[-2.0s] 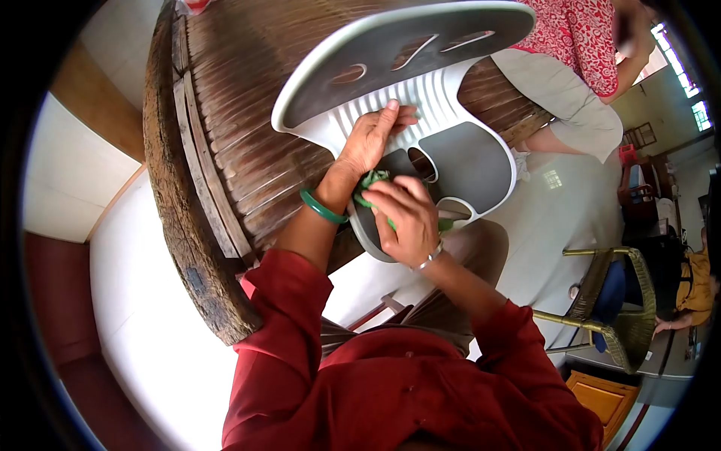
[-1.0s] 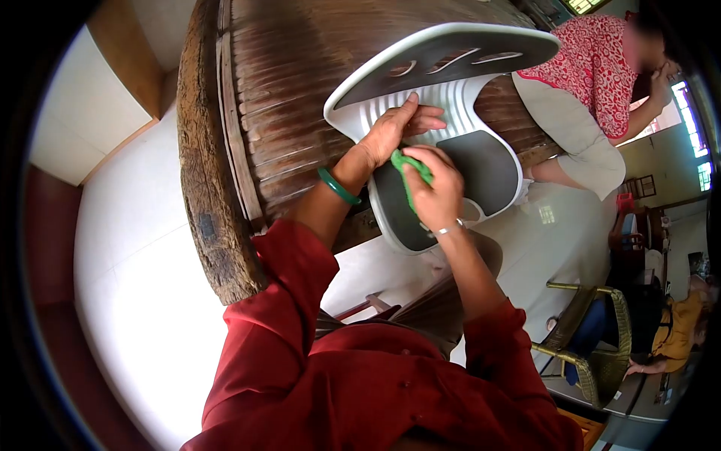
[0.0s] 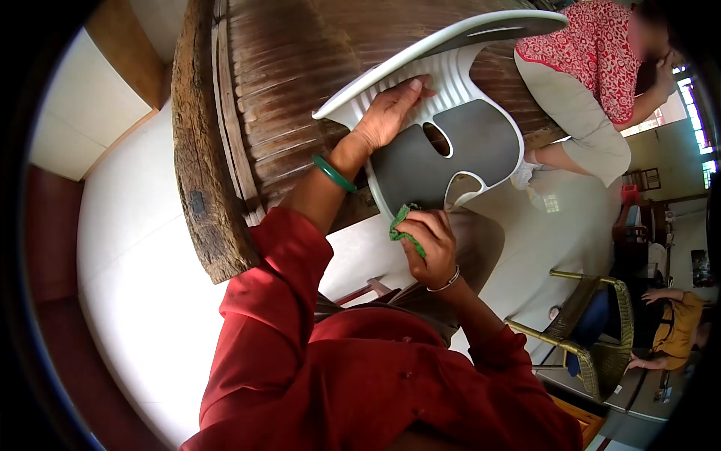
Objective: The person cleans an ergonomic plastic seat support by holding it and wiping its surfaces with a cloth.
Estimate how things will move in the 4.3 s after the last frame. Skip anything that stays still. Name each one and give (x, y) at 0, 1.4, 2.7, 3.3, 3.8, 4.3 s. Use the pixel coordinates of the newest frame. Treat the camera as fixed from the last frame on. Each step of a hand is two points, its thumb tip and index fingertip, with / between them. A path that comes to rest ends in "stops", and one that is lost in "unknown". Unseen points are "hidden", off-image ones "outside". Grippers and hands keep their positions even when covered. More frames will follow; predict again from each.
green cloth: (403, 228) (423, 236) (444, 258) (407, 138) (396, 210) (433, 172)
left hand: (415, 80)/(427, 80) (427, 92)/(432, 96) (431, 99)/(431, 111) (424, 86)/(441, 98) (421, 86)/(432, 89) (413, 83)/(426, 88)
right hand: (406, 236)/(402, 226) (420, 246)/(424, 237) (440, 254)/(442, 243) (402, 131)/(404, 120) (399, 224)/(397, 215) (429, 160)/(429, 150)

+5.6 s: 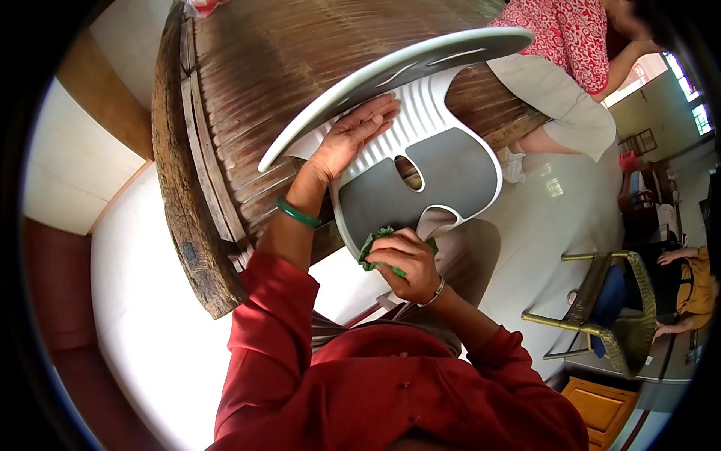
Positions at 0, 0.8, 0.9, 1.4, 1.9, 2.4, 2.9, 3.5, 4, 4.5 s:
grey and white plastic seat support: hidden (398, 106) (403, 107) (408, 127) (414, 125) (417, 114) (405, 118) (385, 99) (396, 117) (397, 118)
green cloth: (379, 248) (391, 165) (392, 167) (409, 204) (415, 244) (421, 185) (386, 207) (420, 168) (360, 183) (345, 292)
right hand: (380, 263)/(373, 257) (383, 160)/(382, 150) (383, 165)/(382, 154) (414, 212)/(413, 205) (417, 247)/(417, 240) (366, 162)/(375, 139) (389, 220)/(392, 211) (420, 146)/(424, 139) (351, 179)/(353, 172) (361, 303)/(356, 299)

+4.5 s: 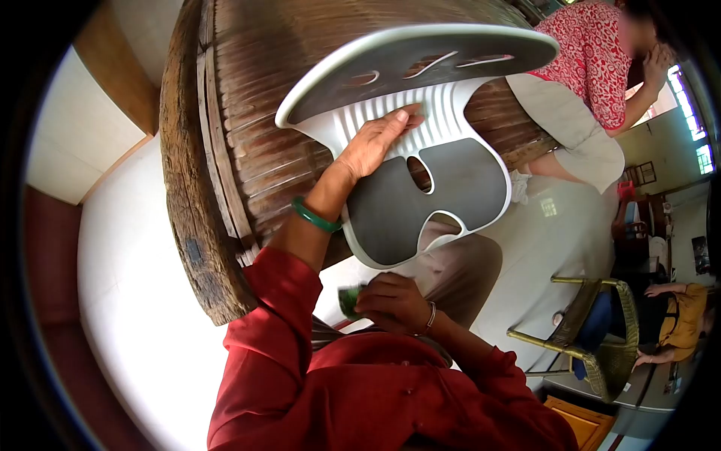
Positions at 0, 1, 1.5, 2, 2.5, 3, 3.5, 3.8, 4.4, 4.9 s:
grey and white plastic seat support: (426, 130) (444, 136) (435, 136) (427, 137) (421, 127) (419, 130) (429, 131) (416, 115) (427, 133) (428, 123)
green cloth: (351, 301) (411, 196) (355, 240) (359, 201) (364, 163) (345, 231) (362, 285) (440, 285) (380, 197) (468, 272)
right hand: (366, 314)/(363, 309) (362, 196)/(365, 192) (357, 266)/(348, 263) (354, 317)/(354, 319) (361, 169)/(365, 154) (360, 241)/(350, 235) (381, 294)/(371, 291) (445, 283)/(438, 265) (391, 206)/(387, 194) (478, 265)/(483, 250)

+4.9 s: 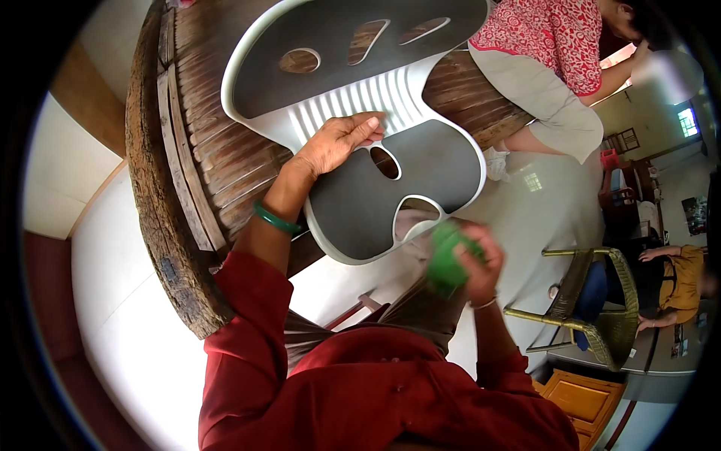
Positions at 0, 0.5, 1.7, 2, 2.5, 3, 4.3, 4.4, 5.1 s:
grey and white plastic seat support: (389, 110) (373, 128) (391, 100) (392, 86) (374, 106) (355, 109) (355, 90) (361, 93) (381, 112)
green cloth: (447, 257) (452, 222) (463, 253) (463, 265) (435, 237) (405, 214) (401, 118) (366, 144) (365, 184)
left hand: (373, 117)/(383, 118) (352, 105)/(363, 109) (318, 100)/(320, 88) (309, 91)/(313, 75) (292, 107)/(289, 102) (291, 104)/(285, 107) (333, 129)/(345, 127) (332, 131)/(341, 133) (337, 142)/(351, 139)
right hand: (457, 249)/(461, 233) (453, 189)/(452, 187) (481, 220)/(477, 222) (485, 232)/(485, 232) (447, 205)/(442, 201) (420, 177)/(413, 181) (406, 98)/(417, 93) (360, 142)/(371, 130) (377, 190)/(375, 184)

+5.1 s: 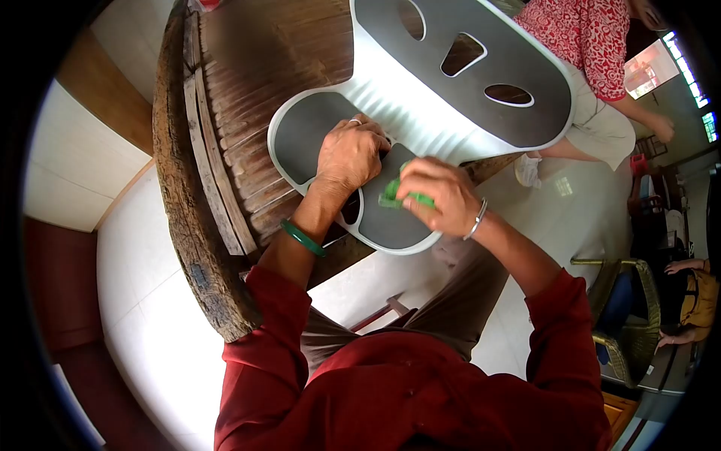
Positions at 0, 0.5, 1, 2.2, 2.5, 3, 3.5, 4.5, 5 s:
grey and white plastic seat support: (415, 120) (411, 120) (418, 119) (404, 96) (403, 94) (398, 83) (405, 95) (403, 93) (407, 108)
green cloth: (399, 194) (398, 181) (417, 157) (400, 139) (399, 137) (391, 129) (433, 142) (448, 144) (431, 193)
left hand: (370, 149)/(384, 146) (371, 153)/(386, 148) (384, 156)/(395, 151) (359, 149)/(360, 134) (358, 186)/(366, 146) (367, 185)/(360, 144) (374, 180)/(377, 151) (401, 189)/(398, 154) (405, 191)/(406, 164)
right hand: (411, 200)/(408, 195) (406, 184)/(408, 181) (413, 161)/(413, 155) (398, 137)/(398, 132) (397, 138)/(399, 133) (389, 138)/(384, 130) (381, 149)/(390, 129) (398, 141)/(402, 126) (427, 199)/(429, 196)

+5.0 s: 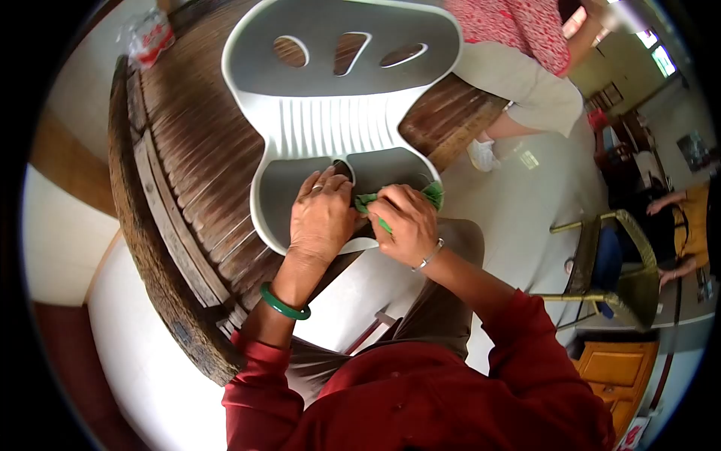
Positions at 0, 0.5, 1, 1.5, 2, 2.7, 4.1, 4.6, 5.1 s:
grey and white plastic seat support: (338, 130) (332, 123) (345, 129) (338, 125) (354, 128) (356, 127) hidden (352, 129) (350, 129)
green cloth: (377, 207) (366, 146) (402, 206) (389, 148) (415, 202) (408, 183) (445, 198) (449, 187) (457, 226)
left hand: (354, 211)/(349, 185) (361, 207)/(350, 179) (367, 213)/(356, 184) (369, 211)/(353, 183) (379, 214)/(361, 184) (383, 214)/(366, 186) unknown
right hand: (375, 214)/(375, 211) (364, 150)/(362, 150) (405, 211)/(406, 208) (382, 151)/(386, 146) (422, 204)/(421, 204) (409, 187)/(410, 186) (451, 178)/(446, 172) (471, 157)/(468, 155) (497, 186)/(486, 182)

